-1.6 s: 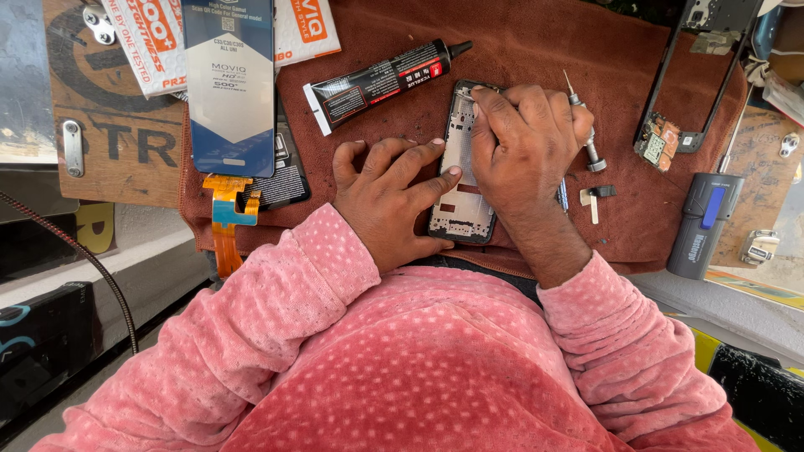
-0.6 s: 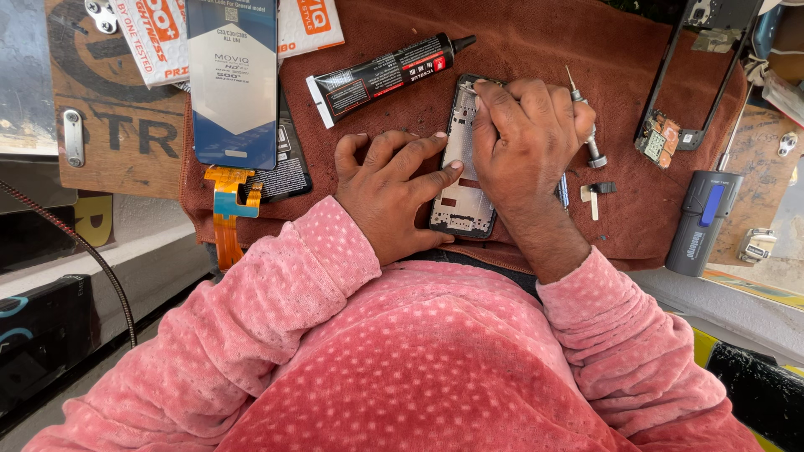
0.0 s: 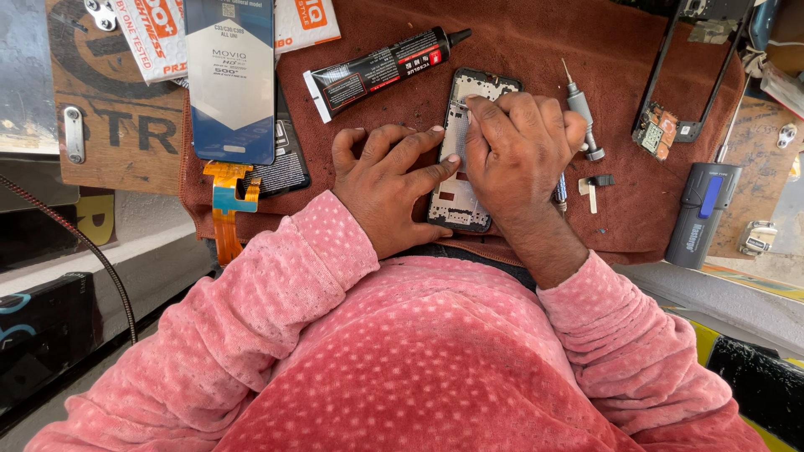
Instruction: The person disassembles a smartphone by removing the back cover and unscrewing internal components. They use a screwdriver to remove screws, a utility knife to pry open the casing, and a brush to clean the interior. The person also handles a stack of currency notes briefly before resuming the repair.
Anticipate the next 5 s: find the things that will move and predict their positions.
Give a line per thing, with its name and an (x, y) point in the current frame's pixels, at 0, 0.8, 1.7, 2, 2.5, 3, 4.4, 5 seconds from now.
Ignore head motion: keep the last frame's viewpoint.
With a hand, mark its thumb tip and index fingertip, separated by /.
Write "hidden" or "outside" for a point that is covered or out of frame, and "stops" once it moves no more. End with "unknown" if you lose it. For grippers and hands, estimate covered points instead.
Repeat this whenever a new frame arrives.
left hand: (440, 239)/(452, 164) (438, 241)/(450, 166) (441, 243)/(450, 166) (441, 243)/(449, 166) (455, 245)/(447, 181) (451, 243)/(446, 187) (454, 243)/(454, 183) (454, 243)/(454, 183)
right hand: (475, 117)/(474, 102) (469, 116)/(468, 100) (467, 126)/(468, 108) (466, 136)/(465, 119) (478, 133)/(469, 120) (482, 149)/(471, 132) (479, 129)/(474, 112) (479, 153)/(473, 133)

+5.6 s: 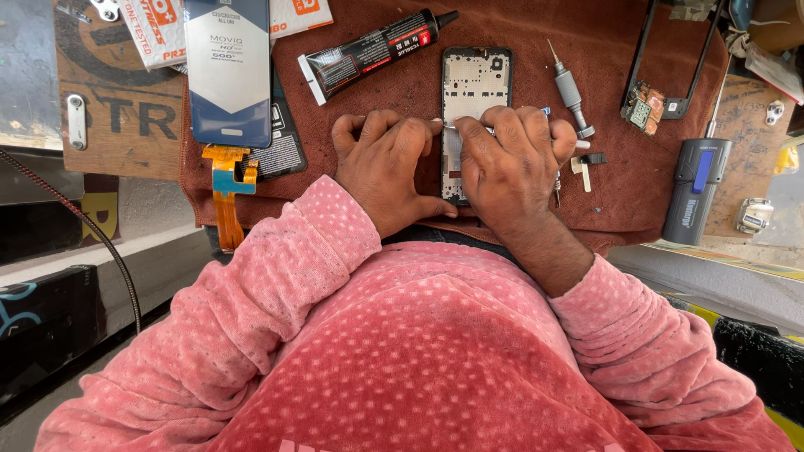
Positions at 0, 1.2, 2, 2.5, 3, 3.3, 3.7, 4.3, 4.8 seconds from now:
silver utility knife: (515, 134) (515, 173) (516, 197) (534, 102) (526, 52) (525, 52) (521, 56) (525, 94) (519, 146)
left hand: (451, 220)/(435, 134) (448, 213)/(452, 137) (450, 213)/(449, 137) (459, 202)/(449, 133) (455, 201)/(451, 134) (454, 201)/(450, 135) (453, 201)/(450, 134) (454, 206)/(438, 102) (453, 207)/(429, 110)
right hand: (473, 137)/(460, 122) (465, 178)/(457, 163) (469, 202)/(462, 194) (491, 92)/(485, 79) (483, 45)/(476, 27) (477, 45)/(472, 31) (475, 54)/(468, 39) (478, 93)/(468, 80) (469, 139)/(459, 129)

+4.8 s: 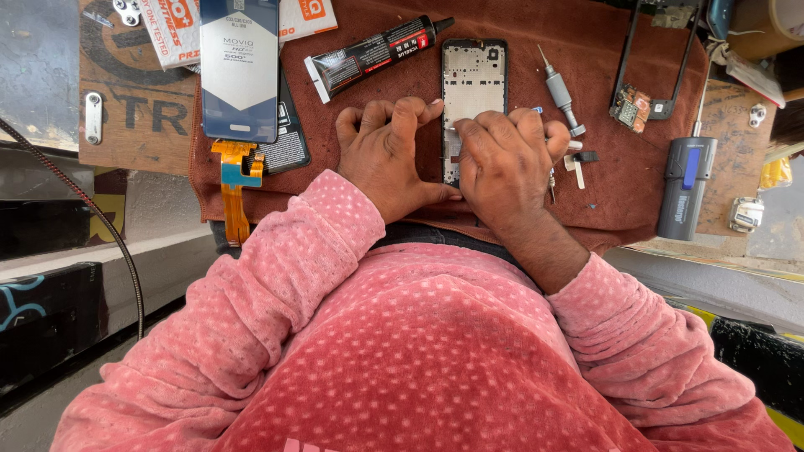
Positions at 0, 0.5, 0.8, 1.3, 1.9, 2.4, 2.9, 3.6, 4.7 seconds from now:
silver utility knife: (515, 138) (512, 166) (516, 147) (514, 153) (513, 180) (509, 174) (532, 131) (567, 163) (592, 156)
left hand: (453, 199)/(429, 104) (447, 193)/(448, 117) (447, 193)/(448, 116) (452, 195)/(446, 114) (452, 192)/(446, 115) (454, 194)/(445, 117) (454, 192)/(453, 114) (406, 103)/(400, 114) (451, 187)/(444, 83)
right hand: (467, 133)/(458, 123) (465, 165)/(456, 151) (470, 156)/(460, 148) (467, 160)/(454, 145) (473, 184)/(459, 174) (469, 178)/(456, 164) (493, 152)/(479, 150) (520, 166)/(517, 159) (557, 154)/(557, 140)

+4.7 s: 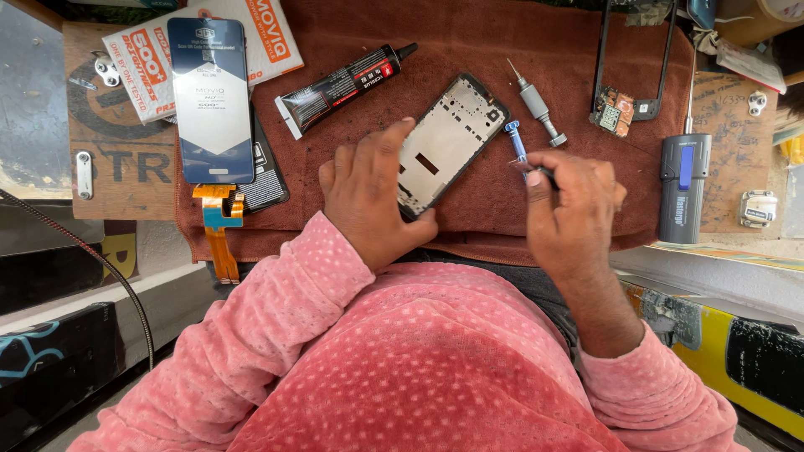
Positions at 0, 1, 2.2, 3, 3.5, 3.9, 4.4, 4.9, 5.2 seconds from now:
smartphone chassis with silver plate: (446, 146) (436, 149) (400, 197) (399, 194) (398, 194) (397, 194) (398, 200) (397, 197) (402, 202)
silver utility knife: (559, 180) (613, 168) (595, 169) stops
thin metal pry tool: (559, 180) (559, 180) (453, 132) (447, 142) (448, 137) (445, 140) (442, 147) (445, 182) (440, 169)
left hand: (428, 216)/(406, 121) (412, 185)/(350, 78) (404, 161)/(404, 110) (401, 158)/(405, 115) (400, 155)/(405, 115) (400, 155)/(405, 115) (401, 159)/(408, 121) stops
right hand: (532, 175)/(530, 161) (591, 162)/(600, 163) (434, 125)/(431, 134) (424, 132)/(438, 145) (426, 123)/(432, 135) (424, 127)/(431, 138) (424, 143)/(436, 152) (430, 178)/(437, 185) (424, 168)/(439, 173)

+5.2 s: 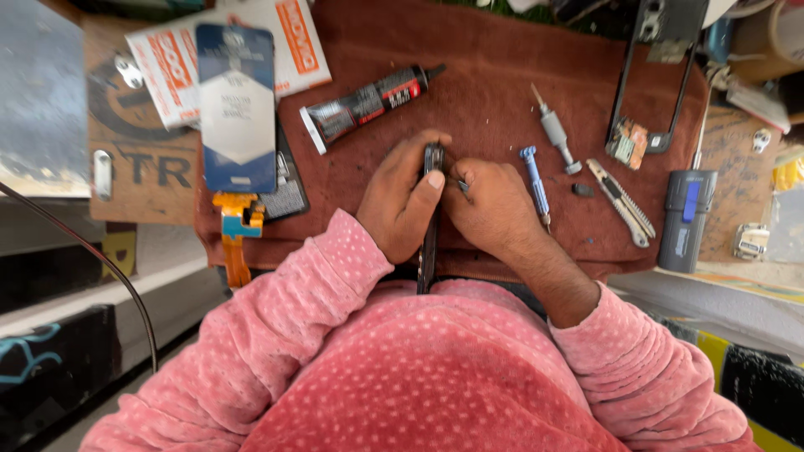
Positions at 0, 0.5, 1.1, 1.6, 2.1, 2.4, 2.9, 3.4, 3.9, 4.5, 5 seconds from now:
smartphone chassis with silver plate: (430, 218) (425, 209) (456, 172) (441, 171) (440, 163) (446, 174) (446, 164) (446, 151) stops
thin metal pry tool: (461, 183) (452, 206) (554, 124) (547, 138) stops
stack of banknotes: hidden hidden hidden hidden outside outside (460, 151) (416, 174) (449, 213) (406, 125) (425, 148)
left hand: (433, 177)/(440, 140) (426, 155)/(431, 111) (440, 157)/(411, 73) (451, 176)/(444, 105) (451, 171)/(444, 112) (447, 179)/(444, 130) (456, 218)/(425, 135) (442, 249)/(455, 161) (432, 249)/(409, 245) (422, 166)/(424, 134) (426, 169)/(430, 144)
right hand: (447, 182)/(461, 188) (441, 207)/(445, 208) outside/(600, 1) outside outside outside (491, 152)/(492, 108) (430, 228)/(445, 160) (466, 256)/(459, 175) (465, 168)/(495, 117) (447, 158)/(462, 123)

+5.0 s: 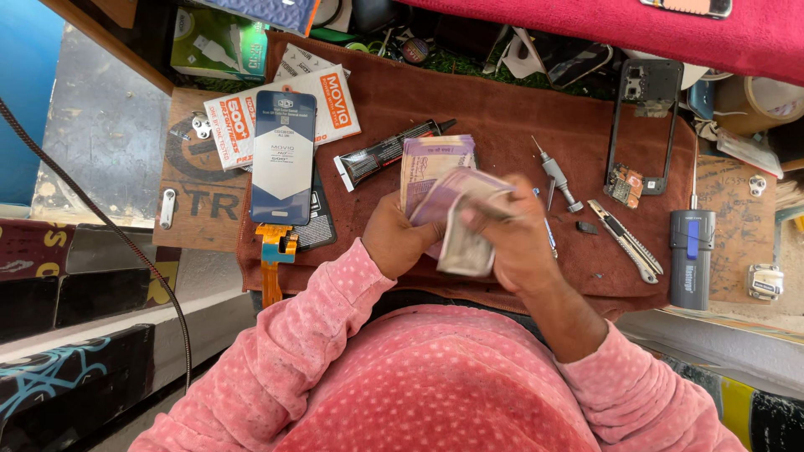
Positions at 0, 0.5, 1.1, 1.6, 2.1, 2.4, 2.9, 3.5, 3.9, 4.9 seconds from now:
stack of banknotes: (450, 201) (481, 180) (487, 187) (545, 153) (515, 189) (438, 226) (463, 283) (459, 264) (487, 241) (463, 210)
left hand: (451, 219)/(454, 197) (447, 212)/(450, 199) (447, 213)/(452, 198) (451, 231)/(461, 215) (423, 194)/(450, 213) (439, 220)/(457, 179) (452, 260)/(492, 245) (453, 274)/(481, 235) (443, 253)/(468, 192) (464, 236)/(471, 217)
right hand: (470, 210)/(483, 180) (521, 173)/(528, 158) (495, 189)/(506, 172) (523, 161)/(532, 136) (496, 212)/(498, 199) (479, 250)/(489, 182) (610, 181)/(504, 126) (476, 244)/(482, 229) (500, 243)/(493, 229) (476, 224)/(482, 189)

